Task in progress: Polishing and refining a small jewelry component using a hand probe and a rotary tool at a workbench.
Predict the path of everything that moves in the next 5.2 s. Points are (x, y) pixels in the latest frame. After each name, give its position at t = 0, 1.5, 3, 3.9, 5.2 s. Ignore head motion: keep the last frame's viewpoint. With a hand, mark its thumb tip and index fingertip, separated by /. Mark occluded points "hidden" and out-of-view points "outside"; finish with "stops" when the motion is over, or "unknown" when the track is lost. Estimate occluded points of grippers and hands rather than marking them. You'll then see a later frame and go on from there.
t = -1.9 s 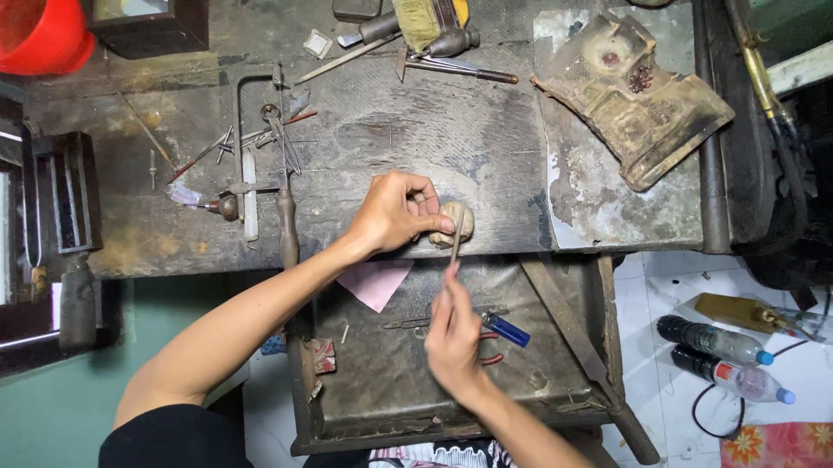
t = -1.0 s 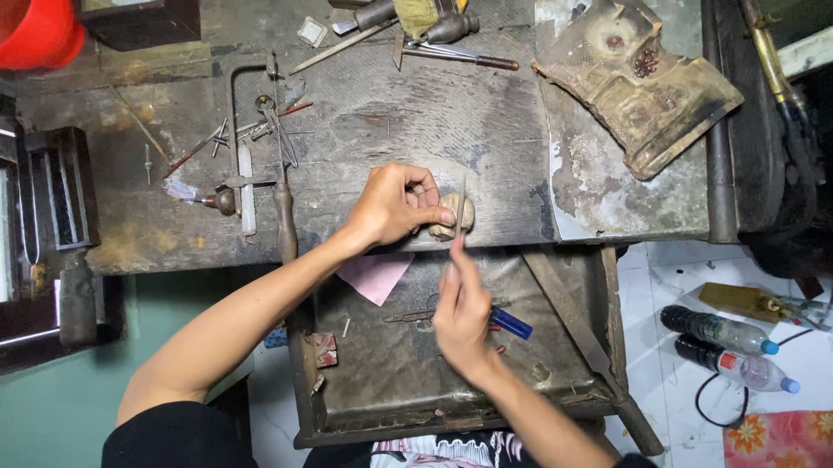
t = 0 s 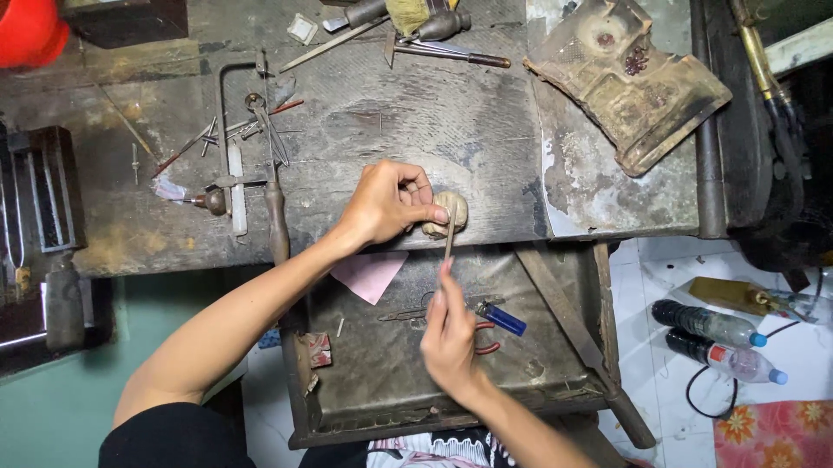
red-handled needle file: (449, 247) (448, 256) (452, 219) (454, 233) (451, 255)
right hand: (441, 294)/(438, 264) (440, 304)/(438, 277) (452, 272)/(443, 245) (445, 284)/(445, 255) (444, 299)/(440, 273)

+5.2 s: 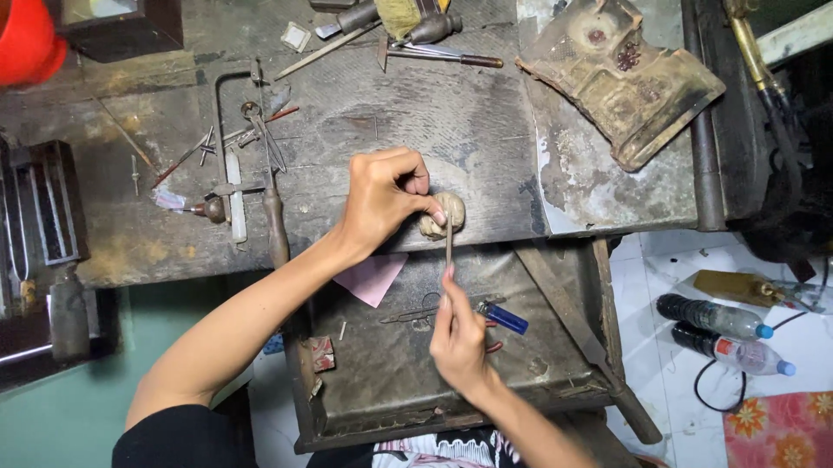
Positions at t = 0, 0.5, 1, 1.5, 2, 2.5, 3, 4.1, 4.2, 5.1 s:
red-handled needle file: (449, 252) (451, 233) (450, 217) (447, 204) (449, 209) (449, 229) (448, 245) (451, 234) (449, 211) (490, 177)
left hand: (454, 215)/(421, 193) (454, 212)/(417, 195) (455, 217)/(422, 192) (454, 215)/(420, 190) (454, 212)/(422, 189) (455, 215)/(423, 186) (454, 211)/(421, 188) (454, 215)/(422, 187) (454, 214)/(422, 187) (442, 230)/(440, 221)
right hand: (444, 296)/(439, 270) (444, 284)/(442, 258) (447, 271)/(442, 244) (450, 258)/(439, 234) (446, 263)/(438, 239) (443, 278)/(440, 251) (441, 294)/(439, 268) (448, 283)/(440, 260) (455, 269)/(446, 242) (517, 202)/(507, 189)

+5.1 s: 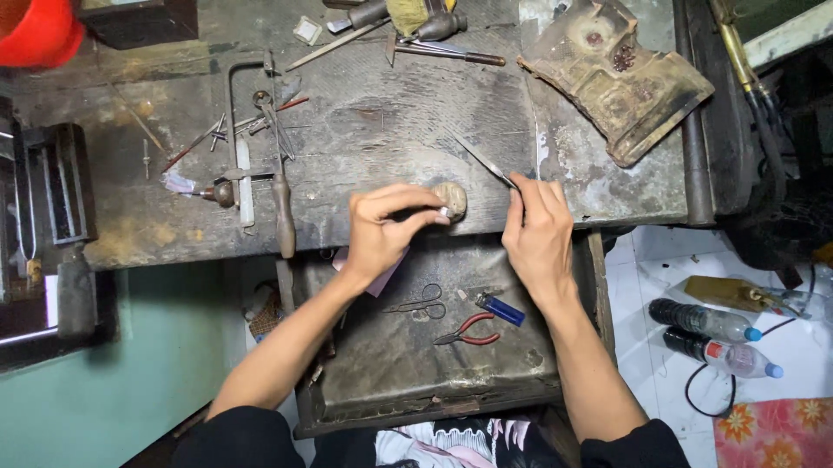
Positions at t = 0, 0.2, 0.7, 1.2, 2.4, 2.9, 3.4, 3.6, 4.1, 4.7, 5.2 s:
silver ring: (444, 212) (449, 221) (445, 236) (430, 217) (387, 202) stops
grey rotary tool handpiece: hidden hidden hidden hidden hidden hidden (649, 224) (575, 188) (520, 171) (520, 161) (521, 160)
thin rotary burr: hidden hidden hidden hidden hidden hidden hidden (510, 156) (458, 146) (462, 135) (464, 134)
left hand: (446, 213)/(445, 205) (446, 226)/(441, 215) (437, 237)/(432, 223) (416, 217)/(416, 207) (391, 300)/(393, 278) (345, 275)/(351, 258) (195, 154)/(195, 135) (196, 144)/(196, 126) (215, 143)/(207, 122) (210, 165)/(194, 136) (189, 212)/(187, 191)
right hand: (517, 192)/(508, 178) (511, 193)/(504, 178) (513, 168)/(510, 152) (501, 178)/(506, 149) (747, 231)/(751, 231) unknown

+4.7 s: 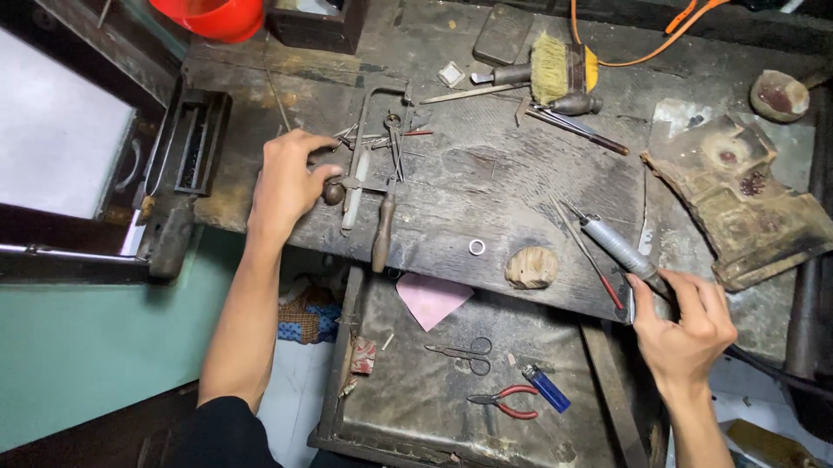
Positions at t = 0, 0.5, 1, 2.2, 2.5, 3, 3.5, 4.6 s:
red-handled needle file: (586, 251) (586, 251) (586, 251) (586, 251) (586, 251) (585, 251) (610, 197) (592, 196)
grey rotary tool handpiece: (621, 250) (620, 249) (619, 251) (616, 254) (615, 251) (606, 247) (606, 247) (593, 239)
small rotary mandrel bit: (278, 142) (278, 142) (267, 138) (484, 221) (484, 221) (484, 221) (484, 221) hidden
metal chuck key: (346, 137) (346, 137) (346, 137) (346, 137) (382, 149) (461, 176) (470, 197) (586, 215)
left hand: (337, 166)/(333, 138) (303, 201)/(309, 182) (280, 139)/(285, 139) (448, 195)/(446, 182) (342, 150)/(351, 129) (458, 181)/(464, 172) (471, 208)/(473, 193) (579, 221)/(579, 223)
right hand: (638, 274)/(661, 270) (638, 272)/(662, 270) (635, 277)/(662, 266) (617, 277)/(639, 252) (629, 271)/(649, 249) (603, 279)/(617, 273) (643, 243)/(644, 235) (600, 215)/(599, 207)

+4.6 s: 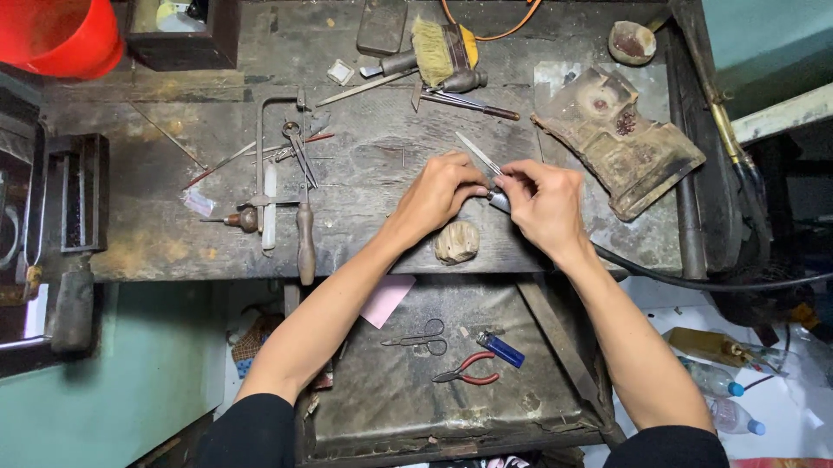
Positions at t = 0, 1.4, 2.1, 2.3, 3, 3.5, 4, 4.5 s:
grey rotary tool handpiece: (504, 203) hidden (489, 211) (486, 211) (494, 218) (496, 222) (503, 212) (509, 280)
metal chuck key: (495, 182) (495, 187) (483, 204) (482, 203) (483, 200) (480, 207) (493, 201) (510, 275)
left hand: (487, 189)/(488, 191) (470, 200)/(472, 207) (475, 202)/(474, 206) (474, 203)/(474, 206) (474, 206)/(473, 208) (473, 207)/(469, 210) (484, 196)/(478, 194) (488, 266)/(491, 271)
right hand: (503, 179)/(500, 173) (471, 194)/(491, 206) (487, 200)/(481, 193) (489, 199)/(478, 186) (490, 196)/(485, 196) (489, 200)/(482, 198) (519, 213)/(508, 205) (553, 304)/(538, 299)

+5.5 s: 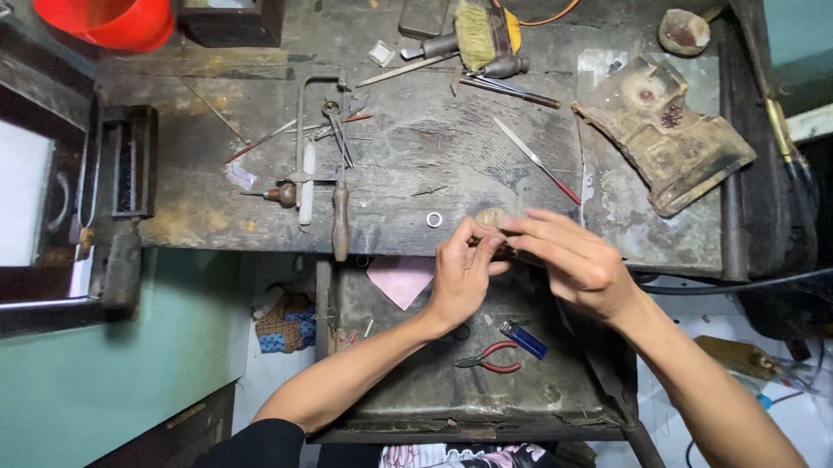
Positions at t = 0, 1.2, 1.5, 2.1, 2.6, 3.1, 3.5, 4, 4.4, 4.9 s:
grey rotary tool handpiece: (523, 250) (586, 237) (569, 232) (559, 237) (559, 239) (552, 243) (533, 240) (533, 246) stops
small rotary mandrel bit: (431, 190) (431, 190) (440, 194) (514, 219) (513, 221) (517, 229) (499, 224) (502, 233) (504, 239) (507, 241)
left hand: (496, 235)/(496, 243) (358, 166)/(349, 153) (433, 187)/(436, 187) (495, 214)/(508, 212) (489, 213)/(507, 213) (500, 226)/(514, 225) (528, 256)/(523, 216) (530, 256)/(530, 229) (531, 258)/(526, 231) (528, 257)/(519, 239)
right hand: (545, 276)/(512, 240) (577, 250)/(580, 224) (557, 236)/(558, 213) (542, 243)/(545, 215) (541, 244)/(543, 217) (540, 247)/(537, 224) (530, 242)/(525, 220) (561, 243)/(550, 243) (550, 240)/(559, 246) (549, 248)/(552, 248)

